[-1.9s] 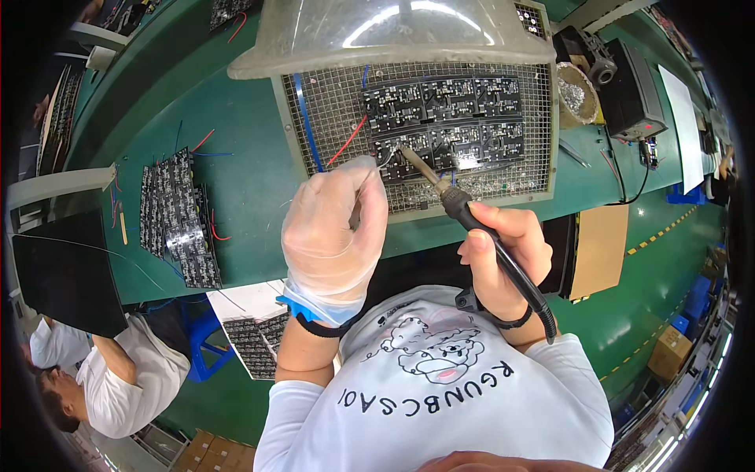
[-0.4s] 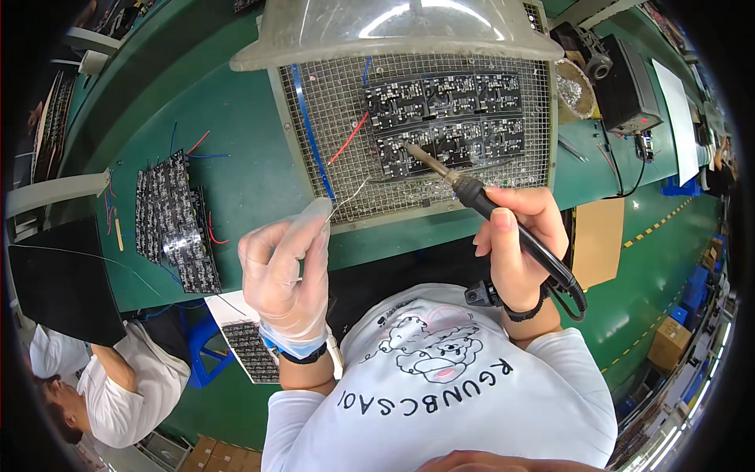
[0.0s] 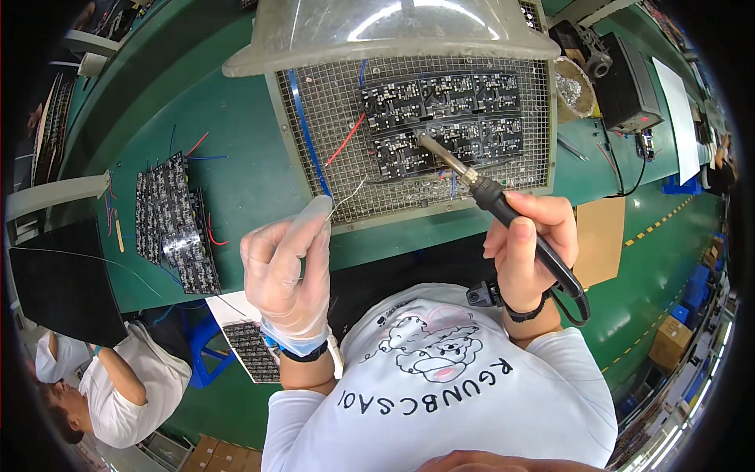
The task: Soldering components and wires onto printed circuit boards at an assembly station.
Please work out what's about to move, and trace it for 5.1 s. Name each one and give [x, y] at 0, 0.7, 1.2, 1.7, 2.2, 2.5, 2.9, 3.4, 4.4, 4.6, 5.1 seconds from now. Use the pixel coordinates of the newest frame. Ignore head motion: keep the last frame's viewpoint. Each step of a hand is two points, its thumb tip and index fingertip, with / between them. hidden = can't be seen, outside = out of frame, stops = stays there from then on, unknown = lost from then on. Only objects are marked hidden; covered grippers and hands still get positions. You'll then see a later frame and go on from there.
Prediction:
soldering iron: [501, 209] [467, 221] [443, 242] [506, 224] [481, 219] [457, 219] [449, 226] [456, 225] [536, 194] [536, 192] [530, 193]
solder wire: [334, 208] [347, 191] [349, 186] [322, 192] [346, 181] [351, 177] [352, 177] [353, 176] [323, 202] stops
left hand: [322, 229]/[319, 213] [328, 215]/[333, 195] [331, 209]/[336, 189] [317, 217]/[311, 196] [346, 211]/[333, 189] [349, 207]/[339, 187] [350, 206]/[341, 187] [351, 205]/[345, 186] [330, 224]/[322, 212] [325, 224]/[320, 213] [322, 224]/[319, 211]
right hand: [505, 222]/[510, 196] [459, 232]/[470, 209] [423, 253]/[439, 228] [500, 239]/[516, 219] [472, 237]/[487, 213] [441, 237]/[456, 208] [431, 241]/[444, 215] [438, 240]/[453, 215] [547, 206]/[547, 188] [546, 209]/[547, 189] [537, 208]/[537, 193]

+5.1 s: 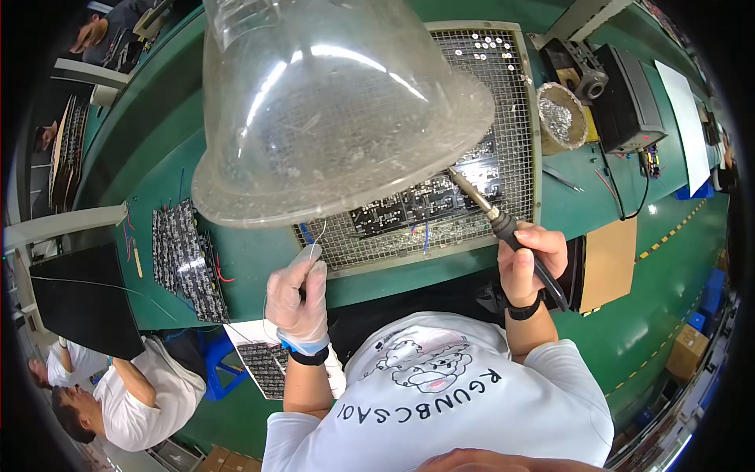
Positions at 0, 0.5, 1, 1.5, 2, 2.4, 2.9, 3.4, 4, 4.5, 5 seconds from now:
soldering iron: [512, 236] [507, 234] [532, 196] [568, 180] [663, 200] [630, 96] outside [622, 171] [586, 185] [501, 231] [544, 216]
solder wire: [315, 243] [315, 240] [309, 214] hidden hidden hidden hidden hidden hidden hidden hidden
black circuit board panel: [422, 191] [422, 191] [422, 191] [448, 198] [591, 169] outside outside outside stops
black circuit board panel: [186, 257] [186, 257] [186, 257] [186, 257] [186, 257] [186, 257] [186, 257] [187, 247] [192, 285] [333, 267] [460, 213]
left hand: [316, 266]/[312, 256] [314, 265]/[311, 254] [283, 251]/[288, 219] [363, 232]/[338, 184] [295, 252]/[278, 197] [205, 304]/[193, 277] [178, 337]/[162, 312] [233, 261]/[171, 255] [207, 282]/[159, 268] [397, 364]/[311, 224] [389, 227]/[309, 164]
right hand: [519, 251]/[520, 236] [510, 249]/[516, 235] [512, 185]/[517, 175] [534, 200]/[558, 148] [661, 184]/[643, 138] outside outside [609, 183]/[611, 159] [575, 214]/[578, 191] [468, 279]/[484, 250] [509, 234]/[529, 203]

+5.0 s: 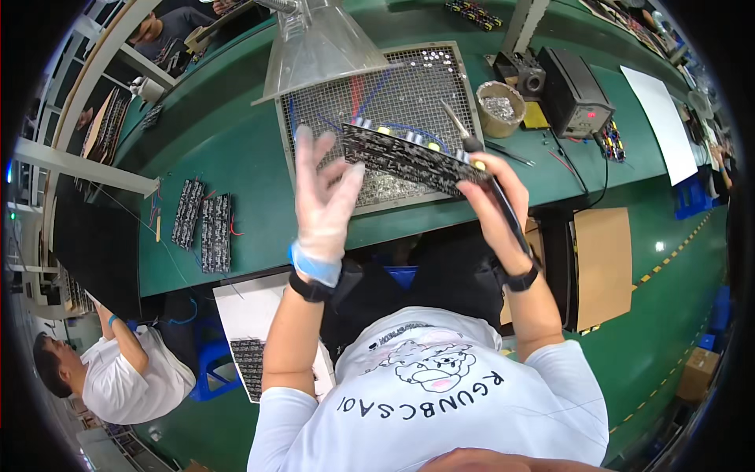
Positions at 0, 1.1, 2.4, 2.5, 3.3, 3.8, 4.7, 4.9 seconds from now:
soldering iron: [484, 165] [461, 146] [488, 143] [486, 143] [479, 159] [461, 169] stops
solder wire: hidden [314, 159] [387, 178] [362, 172] [358, 180] [374, 181] [353, 185] hidden
black circuit board panel: [413, 162] [386, 151] stops
left hand: [362, 172]/[314, 132] [340, 171]/[325, 152] [366, 197]/[377, 179] [346, 193]/[354, 181] [336, 195]/[343, 181] [354, 195]/[359, 181] [339, 196]/[344, 181] [329, 197]/[332, 182]
right hand: [459, 185]/[468, 155] [440, 164]/[444, 131] [464, 172]/[483, 141] [462, 170]/[476, 142] [476, 174]/[482, 149] [457, 183]/[457, 153] [451, 187]/[454, 160] [451, 186]/[455, 162]

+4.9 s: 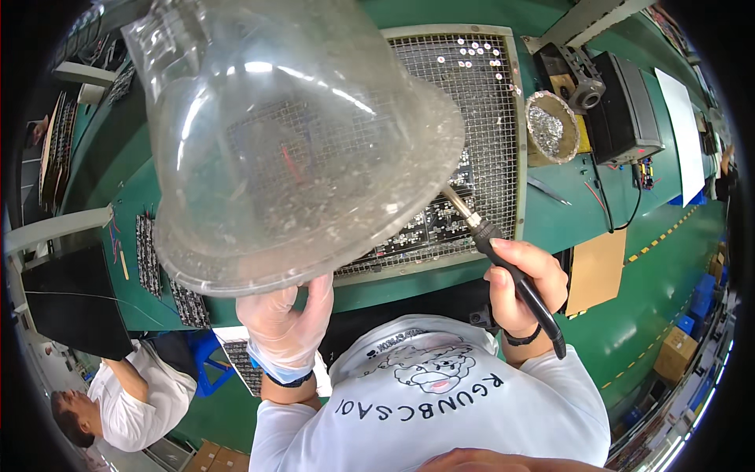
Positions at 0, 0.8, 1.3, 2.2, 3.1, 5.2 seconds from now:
soldering iron: [498, 254] [460, 268] [465, 278] [477, 264] [476, 256] [462, 254]
left hand: [315, 266]/[319, 263] [316, 267]/[319, 264] [319, 271]/[322, 266] [310, 270]/[302, 263] [331, 260]/[328, 252] [314, 260]/[309, 257]
right hand: [482, 267]/[495, 241] [438, 273]/[449, 248] [449, 278]/[446, 262] [464, 270]/[468, 250] [466, 266]/[476, 229] [441, 268]/[454, 238]

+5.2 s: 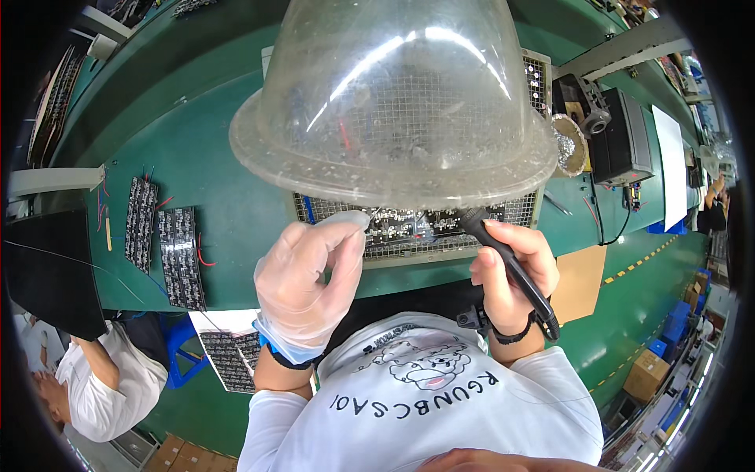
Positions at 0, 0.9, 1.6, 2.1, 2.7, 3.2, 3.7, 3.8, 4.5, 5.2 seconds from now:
soldering iron: [493, 243] [493, 248] [475, 249] [474, 253] [469, 250] [470, 257] [451, 259] [450, 260] [445, 260] [430, 267]
solder wire: [368, 217] hidden hidden [331, 221] hidden hidden [339, 217] [338, 216] [320, 218] [331, 209]
left hand: [349, 238]/[351, 233] [349, 234]/[348, 227] [355, 226]/[350, 217] [315, 233]/[313, 219] [328, 230]/[325, 221] [310, 235]/[308, 224] [322, 231]/[322, 218] [322, 229]/[322, 216] [302, 231]/[305, 217] [309, 228]/[315, 211]
right hand: [471, 256]/[489, 228] [470, 255]/[487, 231] [450, 257]/[468, 227] [451, 263]/[471, 232] [442, 262]/[461, 226] [444, 270]/[464, 236] [426, 272]/[443, 241] [425, 272]/[442, 243] [420, 274]/[438, 244] [404, 277]/[421, 248]

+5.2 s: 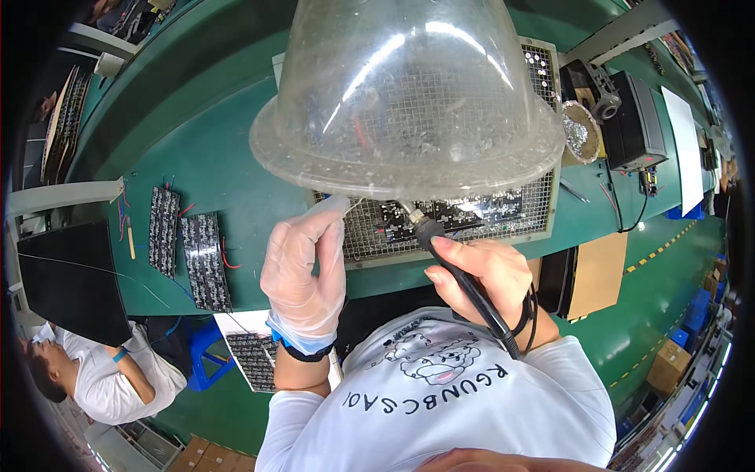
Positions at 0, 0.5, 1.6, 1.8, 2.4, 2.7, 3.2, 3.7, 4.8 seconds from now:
soldering iron: [451, 260] [452, 250] [573, 211] [597, 195] [600, 214] [595, 219] [594, 209] stops
solder wire: [352, 206] [352, 197] [185, 242] [107, 64] hidden hidden hidden hidden hidden
black circuit board panel: hidden hidden hidden hidden outside outside outside outside [330, 4]
left hand: [331, 226]/[336, 210] [328, 215]/[336, 200] [218, 293]/[210, 262] [106, 146]/[114, 77] outside outside outside outside [288, 18]/outside
right hand: [426, 270]/[440, 241] [436, 253]/[437, 237] [567, 221]/[577, 210] [591, 203]/[594, 187] [586, 220]/[596, 206] [585, 212]/[596, 201] [584, 203]/[595, 194] stops

